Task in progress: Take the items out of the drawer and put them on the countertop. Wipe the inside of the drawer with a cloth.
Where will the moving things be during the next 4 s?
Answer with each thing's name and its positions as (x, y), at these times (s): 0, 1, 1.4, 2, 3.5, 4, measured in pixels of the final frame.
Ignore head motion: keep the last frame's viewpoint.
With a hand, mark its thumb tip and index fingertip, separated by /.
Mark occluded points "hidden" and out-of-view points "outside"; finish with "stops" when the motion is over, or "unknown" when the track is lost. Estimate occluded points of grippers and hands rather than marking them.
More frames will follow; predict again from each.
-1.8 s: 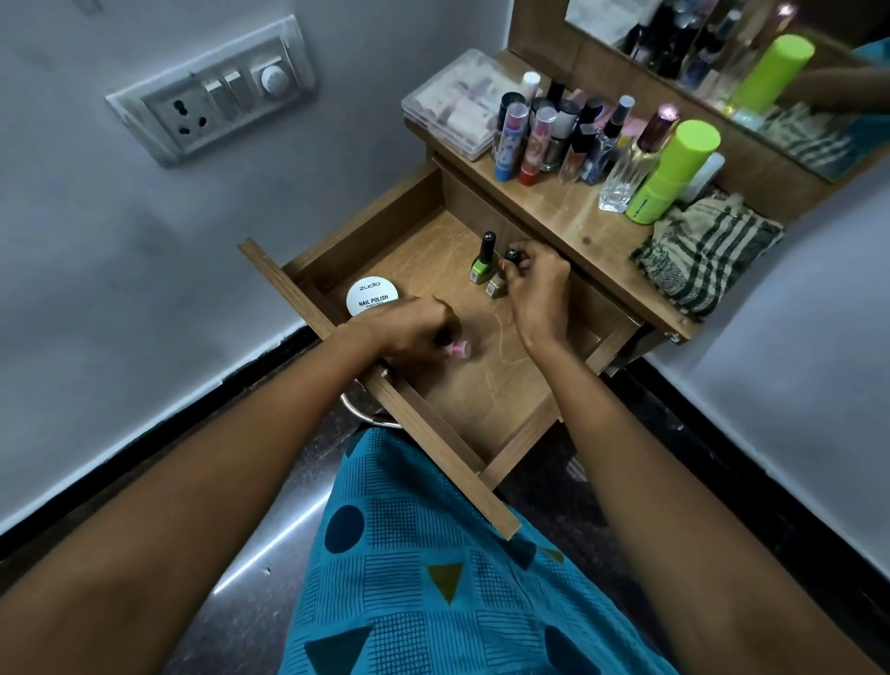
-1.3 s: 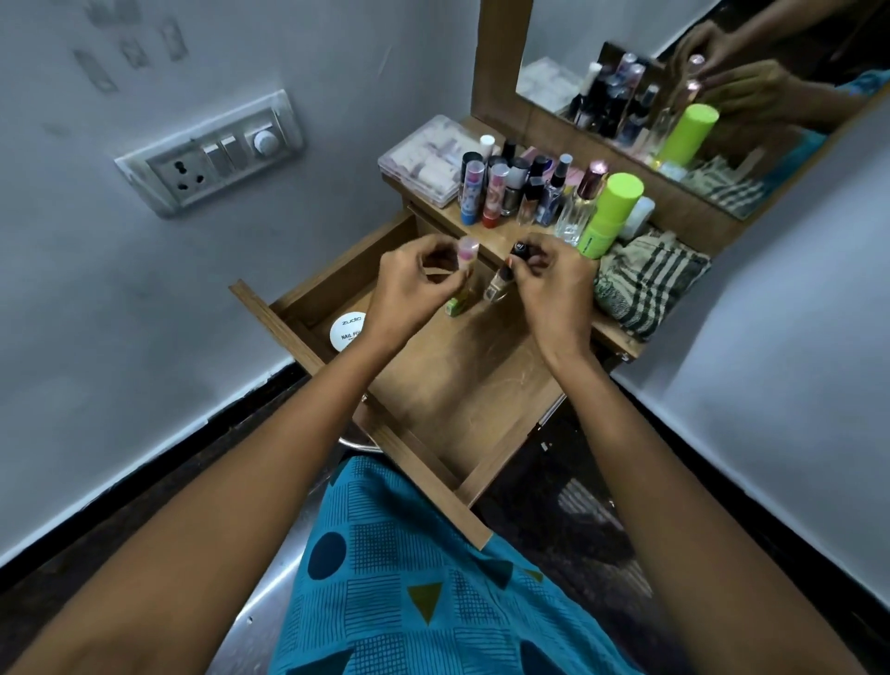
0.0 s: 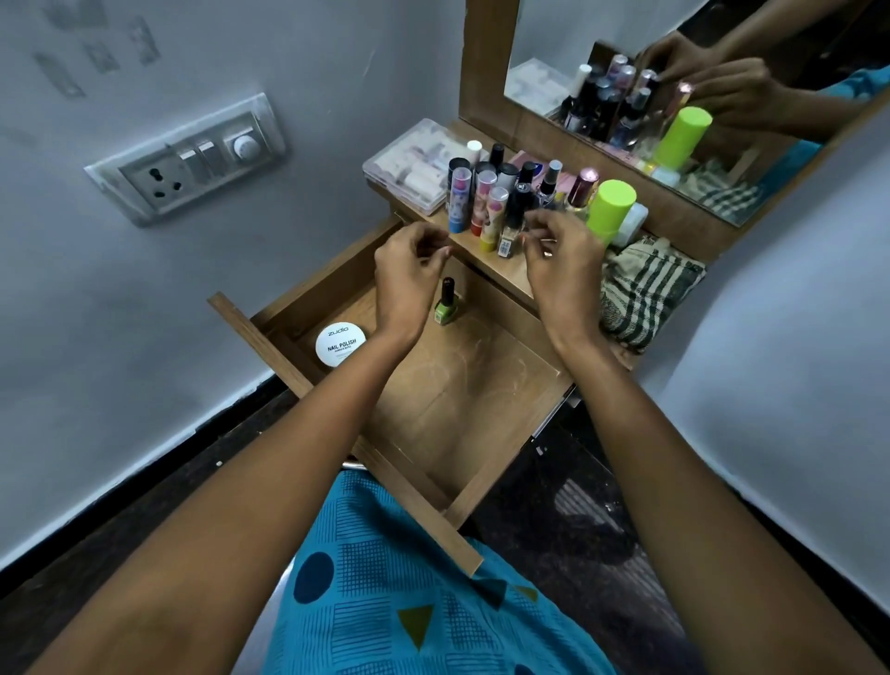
green nail polish bottle with black cap: (446, 302) (443, 301) (450, 301) (531, 244) stops
round white nail polish remover jar: (341, 344) (354, 335) (368, 301) (399, 203) (414, 166) (414, 166)
left hand: (447, 246)/(446, 229) (347, 348)/(322, 310) (387, 321)/(347, 281) (422, 215)/(385, 178) (414, 211)/(392, 180) (492, 307)/(494, 281)
right hand: (528, 234)/(534, 206) (443, 293)/(450, 274) (452, 293)/(460, 268) (532, 227)/(554, 189) (533, 267)/(550, 232) (560, 322)/(566, 298)

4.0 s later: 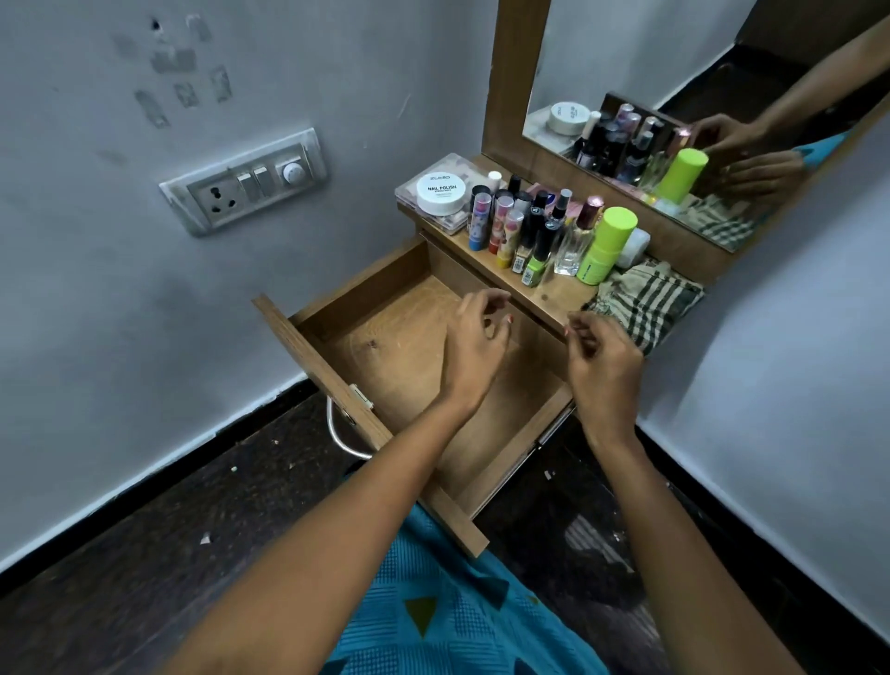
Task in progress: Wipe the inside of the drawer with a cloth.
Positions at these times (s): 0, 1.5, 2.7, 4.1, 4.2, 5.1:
checkered cloth: (648, 302) (618, 380) (430, 357) (422, 293) stops
left hand: (506, 314)/(508, 292) (591, 375)/(571, 359) (424, 372)/(411, 346) (302, 348)/(265, 308) (304, 349)/(266, 310) (306, 342)/(268, 307)
right hand: (568, 330)/(573, 310) (618, 380)/(643, 366) (447, 354)/(431, 338) (412, 310)/(416, 276) stops

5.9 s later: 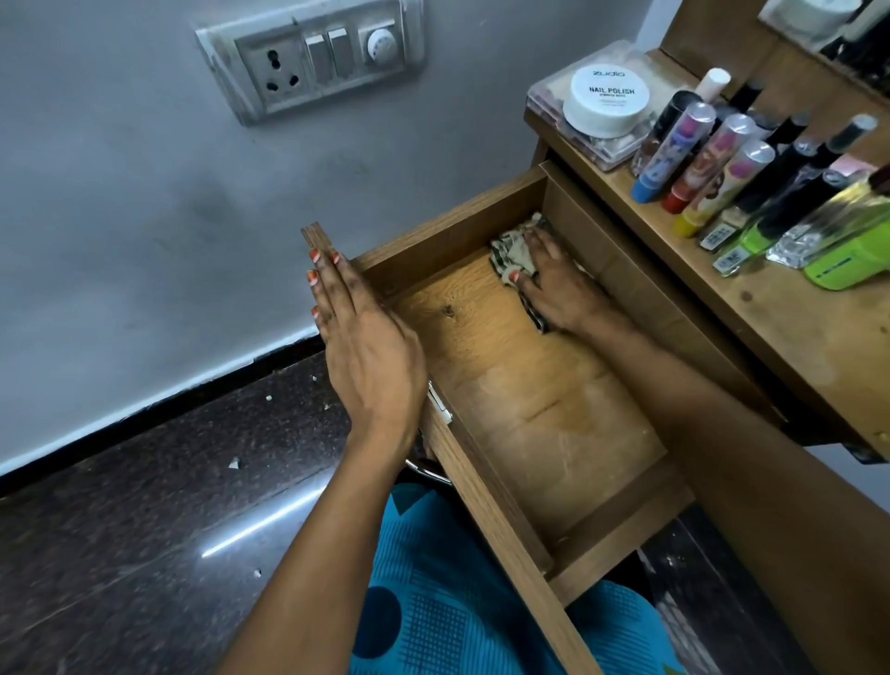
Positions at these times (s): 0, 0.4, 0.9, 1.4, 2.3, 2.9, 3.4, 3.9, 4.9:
checkered cloth: (519, 260) (494, 273) (430, 300) (478, 376) (512, 444) (445, 350) (508, 441) (600, 344) (521, 443)
right hand: (513, 268)/(529, 225) (472, 285)/(476, 262) (423, 320)/(397, 305) (480, 396)/(444, 379) (533, 460)/(514, 457) (442, 337)/(424, 318) (533, 470)/(500, 450) (619, 367)/(577, 319) (564, 482)/(531, 409)

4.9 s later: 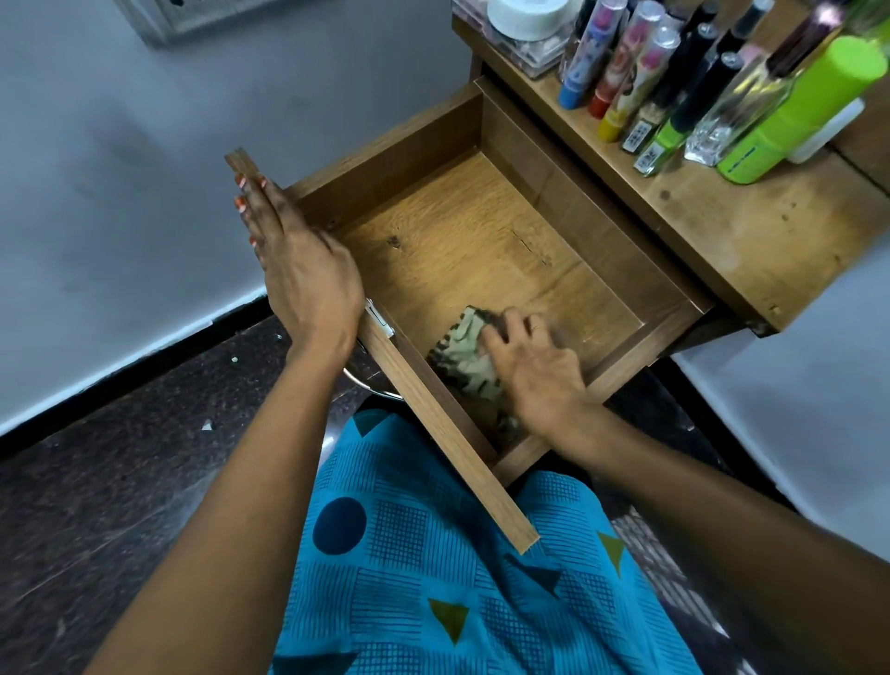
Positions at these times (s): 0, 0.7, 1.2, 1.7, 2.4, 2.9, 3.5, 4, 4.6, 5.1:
checkered cloth: (470, 359) (454, 356) (540, 301) (559, 278) (501, 211) (559, 276) (468, 168) (482, 179) (482, 179) (494, 195)
right hand: (511, 391)/(478, 327) (501, 401)/(456, 343) (582, 328)/(558, 278) (600, 292)/(580, 262) (530, 244)/(525, 220) (591, 299)/(588, 285) (484, 190)/(483, 162) (460, 187)/(464, 145) (450, 194)/(465, 162) (466, 198)/(491, 164)

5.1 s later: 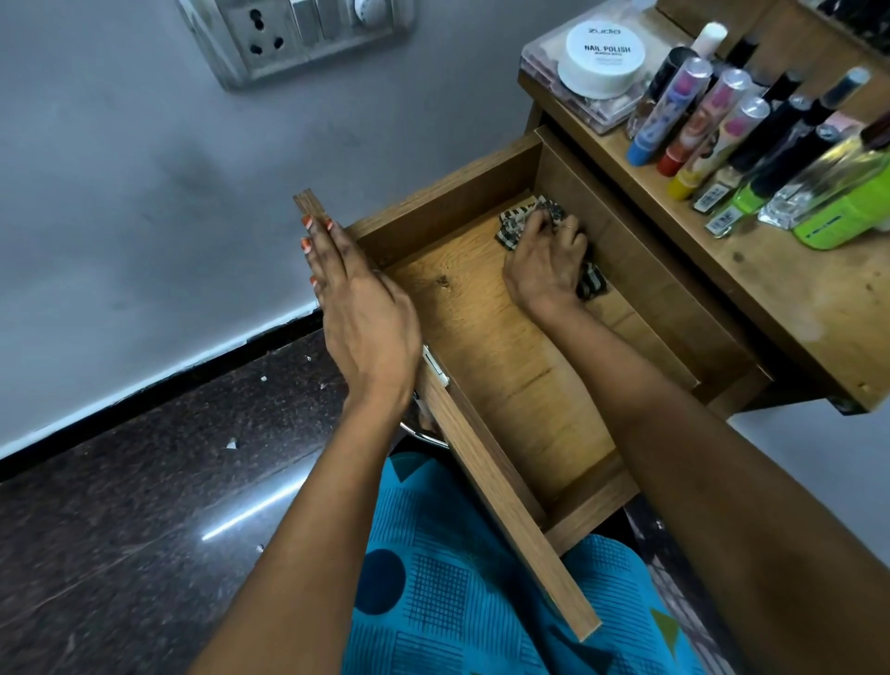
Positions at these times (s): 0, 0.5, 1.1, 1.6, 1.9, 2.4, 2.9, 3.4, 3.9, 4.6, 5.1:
checkered cloth: (545, 241) (540, 232) (618, 355) (621, 358) (617, 386) (616, 389) (553, 424) (547, 430) (616, 381) (442, 275) (428, 279)
right hand: (517, 242)/(544, 210) (511, 235)/(536, 201) (595, 346)/(650, 322) (611, 361)/(642, 343) (612, 371)/(652, 362) (631, 355)/(663, 348) (559, 400)/(591, 386) (572, 404)/(586, 398) (638, 358)/(650, 338) (447, 289)/(420, 256) (400, 287)/(394, 278)

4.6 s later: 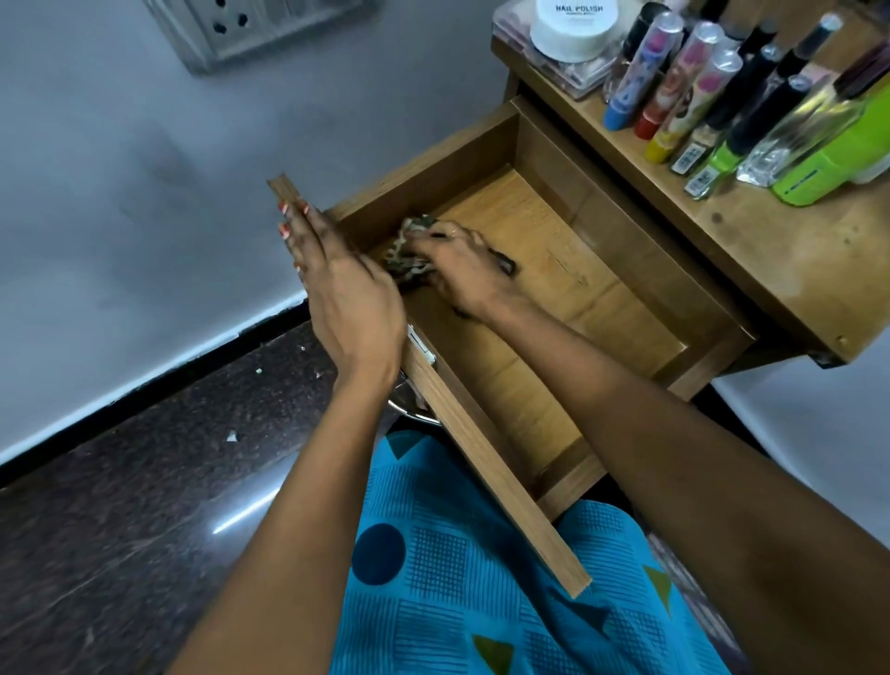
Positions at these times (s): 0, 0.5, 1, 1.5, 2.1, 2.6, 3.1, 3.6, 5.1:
checkered cloth: (424, 253) (411, 258) (506, 399) (547, 428) (546, 436) (547, 440) (550, 438) (550, 435) (728, 320)
right hand: (430, 267)/(401, 236) (382, 268)/(376, 259) (534, 406)/(523, 418) (549, 438)/(541, 462) (554, 442)/(557, 463) (554, 434)/(524, 446) (549, 438)/(513, 444) (546, 443)/(539, 449) (635, 331)/(641, 319)

